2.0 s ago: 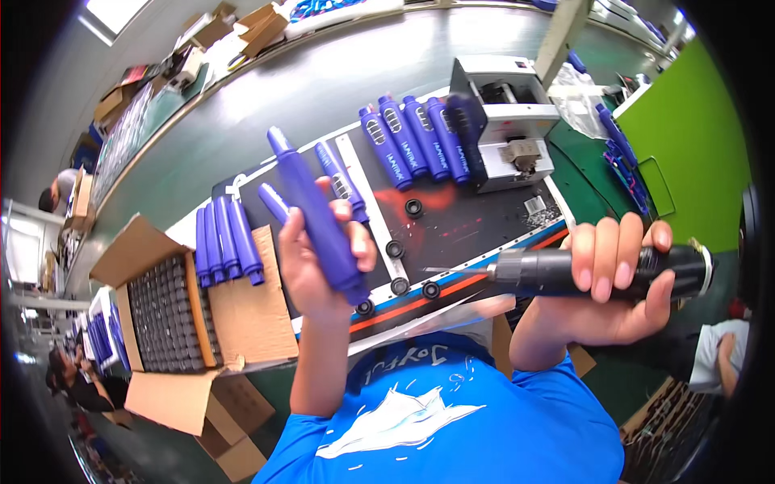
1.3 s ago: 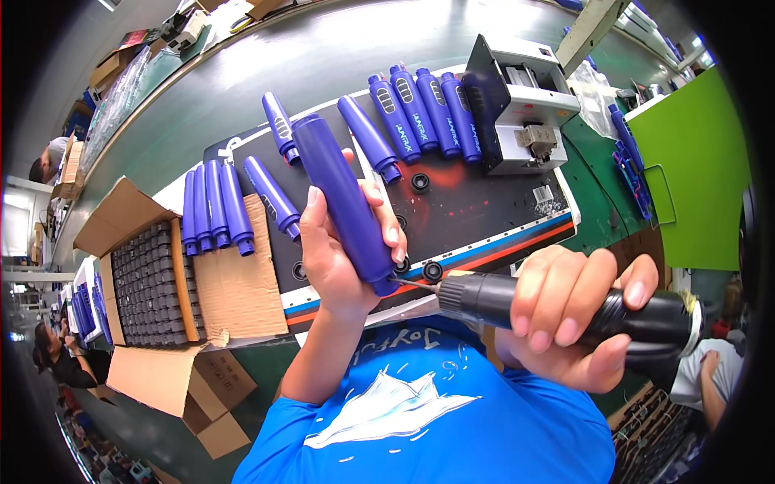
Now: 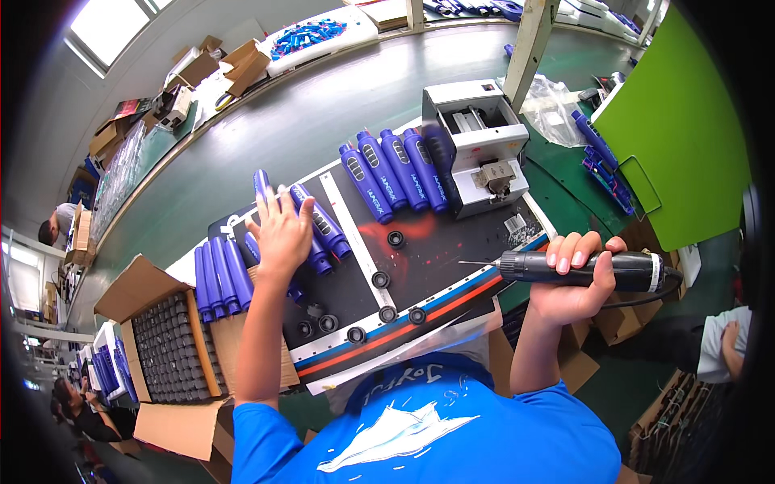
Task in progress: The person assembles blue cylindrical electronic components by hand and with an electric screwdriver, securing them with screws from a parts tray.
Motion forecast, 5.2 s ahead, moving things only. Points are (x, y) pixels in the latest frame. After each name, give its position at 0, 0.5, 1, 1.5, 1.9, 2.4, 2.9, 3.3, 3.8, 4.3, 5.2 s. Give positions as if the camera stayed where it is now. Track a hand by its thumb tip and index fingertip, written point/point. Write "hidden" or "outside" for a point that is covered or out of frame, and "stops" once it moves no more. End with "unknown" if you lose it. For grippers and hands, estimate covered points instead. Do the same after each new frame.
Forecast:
black electric screwdriver: (579, 269) (571, 259) (590, 254) (567, 134) (586, 191) (604, 191) (573, 140) (608, 255) (555, 328) (522, 338) (541, 325)
blue cylindrical housing: (265, 197) (265, 250) (276, 248) stops
blue cylindrical housing: (264, 259) (251, 267) (258, 275) stops
blue cylindrical housing: (366, 183) (366, 183) (366, 183) (349, 203) (298, 232) (353, 274) (348, 291) (340, 264) (324, 271) (299, 287) (349, 234)
left hand: (310, 202)/(282, 186) (306, 270)/(275, 242) (343, 219)/(350, 203) (340, 216)/(357, 199) (301, 248)/(279, 210) (317, 266)/(342, 233) (311, 287)/(327, 254) (314, 248)/(358, 239) (340, 237)/(356, 218) (361, 243)/(339, 227) (367, 189)/(336, 169)
right hand: (608, 259)/(612, 238) (599, 247)/(603, 228) (616, 237)/(623, 226) (529, 122)/(552, 111) (557, 166)/(582, 156) (602, 157)/(615, 150) (541, 128)/(561, 111) (673, 243)/(662, 213) (642, 369)/(634, 290) (592, 396)/(597, 308) (560, 350)/(595, 297)

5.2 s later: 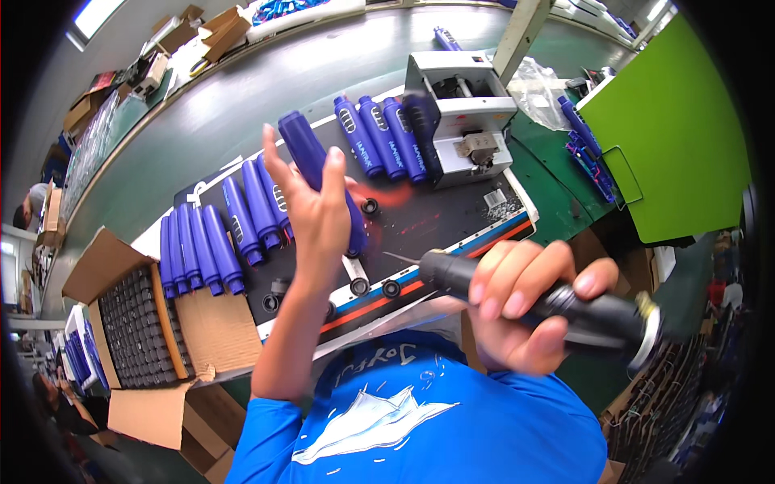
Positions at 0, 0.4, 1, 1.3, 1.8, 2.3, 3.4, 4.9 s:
black electric screwdriver: (539, 302) (598, 153) (576, 132) (624, 203) (553, 301) (522, 315) (532, 283) (566, 112)
blue cylindrical housing: (322, 181) (302, 183) (276, 181) stops
blue cylindrical housing: (358, 136) (358, 136) (354, 144) (275, 124) (302, 231) (293, 238) (322, 192) (314, 170)
blue cylindrical housing: (381, 137) (381, 137) (381, 137) (381, 137) (381, 137) (381, 137) (381, 137) (259, 212)
left hand: (341, 152)/(308, 131) (320, 172)/(305, 161) (335, 149)/(354, 136) (274, 139)/(270, 110) (266, 209)/(306, 180) (253, 219)/(307, 172) (293, 167)/(319, 134) (233, 213)/(248, 164)
right hand: (562, 330)/(597, 275) (583, 118)/(602, 122) (537, 112)/(564, 110) (641, 181)/(646, 163) (648, 341)/(640, 262) (611, 368)/(609, 277) (560, 307)/(578, 252) (532, 90)/(556, 88)

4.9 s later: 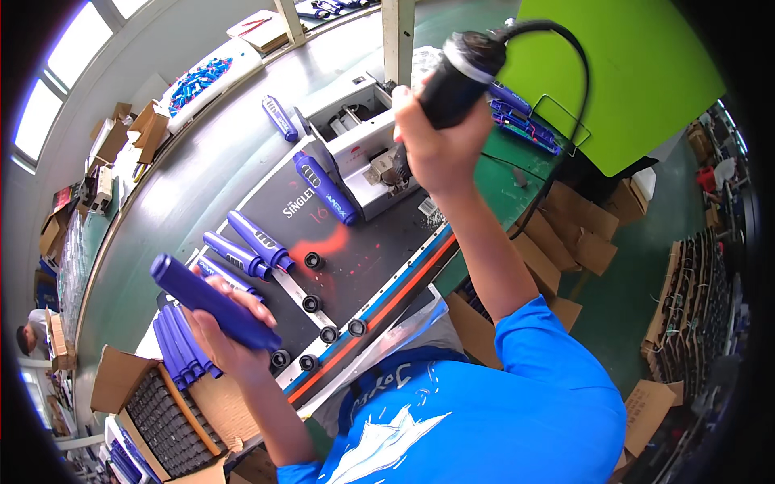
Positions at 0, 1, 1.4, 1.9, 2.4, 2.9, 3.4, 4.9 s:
black electric screwdriver: (446, 99) (423, 86) (501, 197) (455, 325) (412, 357) (480, 279) (549, 214) (504, 307)
blue cylindrical housing: (216, 302) (241, 345) (249, 323) (258, 309) (260, 304) (272, 218) stops
blue cylindrical housing: (280, 119) (280, 119) (280, 119) (280, 119) (280, 119) (280, 119) (228, 150) (250, 329)
left hand: (192, 314)/(192, 266) (211, 352)/(221, 306) (215, 323)/(237, 277) (225, 298)/(249, 251) (227, 299)/(255, 248) (270, 212)/(236, 191) (245, 167)/(246, 153) (242, 286)/(257, 241)
right hand: (400, 95)/(426, 80) (381, 96)/(401, 73) (536, 157)/(518, 129) (578, 353)/(525, 260) (477, 393)/(467, 313) (551, 295)/(542, 234) (572, 194)/(580, 168) (625, 308)/(578, 230)

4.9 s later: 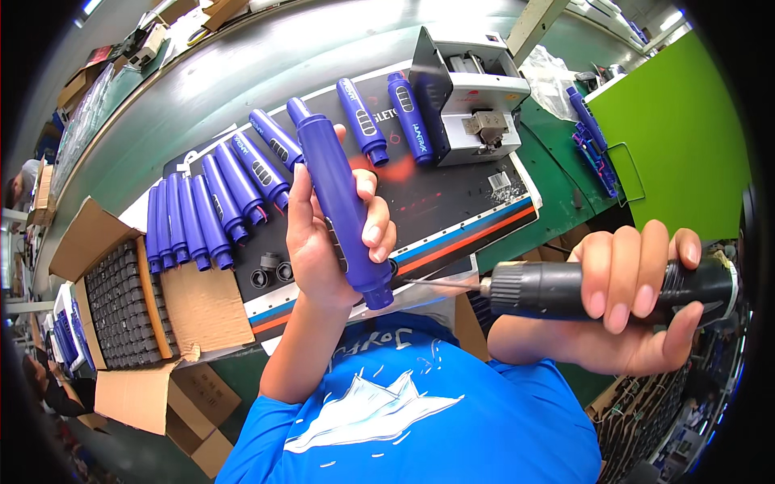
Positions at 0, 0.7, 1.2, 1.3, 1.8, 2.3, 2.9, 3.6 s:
black electric screwdriver: (608, 290) (595, 302) (564, 291) (561, 294) (563, 304) (604, 287) (630, 199) (582, 136)
blue cylindrical housing: (409, 117) (409, 117) (409, 117) (409, 117) (409, 117) (409, 117) (401, 130) (278, 170)
blue cylindrical housing: (344, 208) (339, 197) (335, 188) (338, 186) (347, 185) (371, 118) (388, 114) (388, 114)
left hand: (296, 172)/(340, 129) (335, 158)/(346, 160) (351, 152)/(349, 157) (354, 150)/(353, 157) (337, 150)/(347, 162) (376, 92)/(356, 80) (385, 139)/(406, 122) (239, 187)/(257, 123)
right hand: (698, 318)/(686, 248) (678, 353)/(679, 268) (643, 356)/(650, 254) (626, 362)/(643, 263) (582, 356)/(613, 287) (654, 316)/(657, 280) (628, 164)/(639, 169) (548, 102)/(572, 104)

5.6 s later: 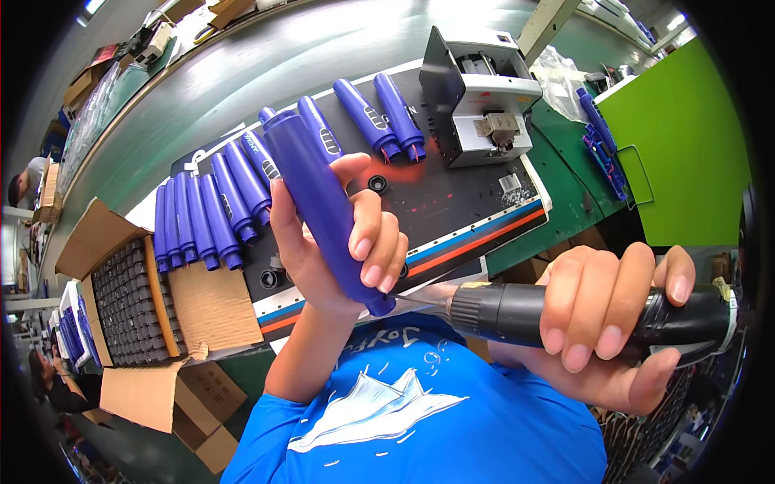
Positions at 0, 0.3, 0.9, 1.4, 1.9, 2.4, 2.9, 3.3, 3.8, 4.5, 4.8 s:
black electric screwdriver: (591, 317) (588, 317) (587, 336) (585, 204) (565, 157) (560, 165) stops
blue cylindrical housing: (327, 212) (327, 208) (323, 215) (284, 247) (273, 254) (478, 272) (417, 289) (408, 265) (410, 266) (446, 258) (426, 68)
black round end cap: (398, 269) (398, 269) (398, 269) (398, 269) (398, 269) (398, 269) (398, 269) (398, 269) (387, 271) (375, 182) (368, 133)
left hand: (272, 184)/(366, 143) (273, 184)/(358, 140) (280, 192)/(352, 163) (249, 229)/(300, 198) (245, 262)/(265, 214) (441, 325)/(413, 259) (407, 304)/(403, 287) (406, 310)/(408, 297) (397, 315)/(381, 294) (431, 305)/(425, 229) (377, 275)/(367, 247)
right hand: (672, 383)/(677, 281) (663, 377)/(670, 282) (599, 370)/(630, 312) (594, 195)/(602, 186) (574, 143)/(586, 139) (523, 237)/(512, 212) (476, 284)/(487, 268) (437, 226)/(443, 223) (397, 245)/(415, 238) (405, 262)/(428, 230) (449, 2)/(463, 0)

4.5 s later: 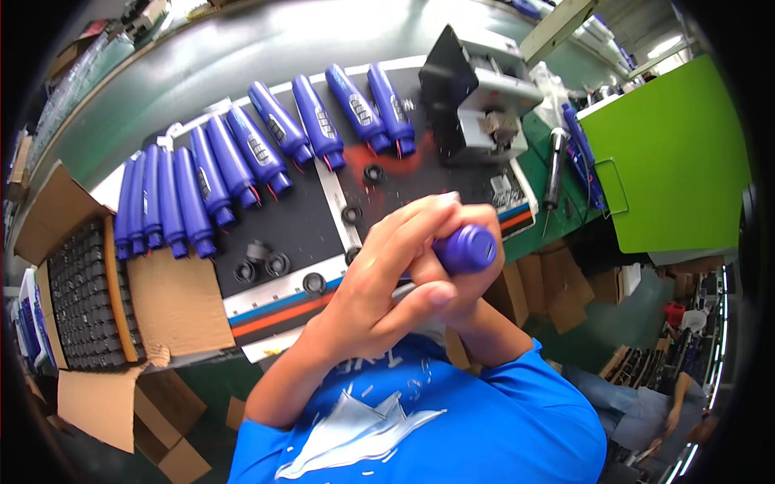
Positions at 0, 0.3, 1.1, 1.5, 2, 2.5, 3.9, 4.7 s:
blue cylindrical housing: (458, 250) (471, 51) (308, 58) stops
blue cylindrical housing: (391, 109) (391, 109) (392, 84) (505, 195) (483, 255) (487, 212) (444, 218) (437, 99)
black round end cap: (395, 159) (400, 104) (267, 44) (267, 44) (267, 44) (267, 44) hidden hidden
black round end cap: (354, 255) (354, 255) (354, 255) (354, 255) (354, 255) hidden hidden (365, 178)
left hand: (451, 297)/(449, 213) (368, 270)/(361, 238) (377, 264)/(371, 238) (394, 266)/(382, 235) (401, 311)/(398, 304) (402, 258)/(400, 209) (467, 205)/(476, 204) (335, 289)/(330, 263)
right hand: (421, 250)/(447, 217) outside/(501, 3) (391, 98)/(403, 80) (518, 156)/(522, 151) (442, 247)/(479, 224) (488, 182)/(503, 170) (374, 227)/(382, 187) (458, 58)/(444, 56)

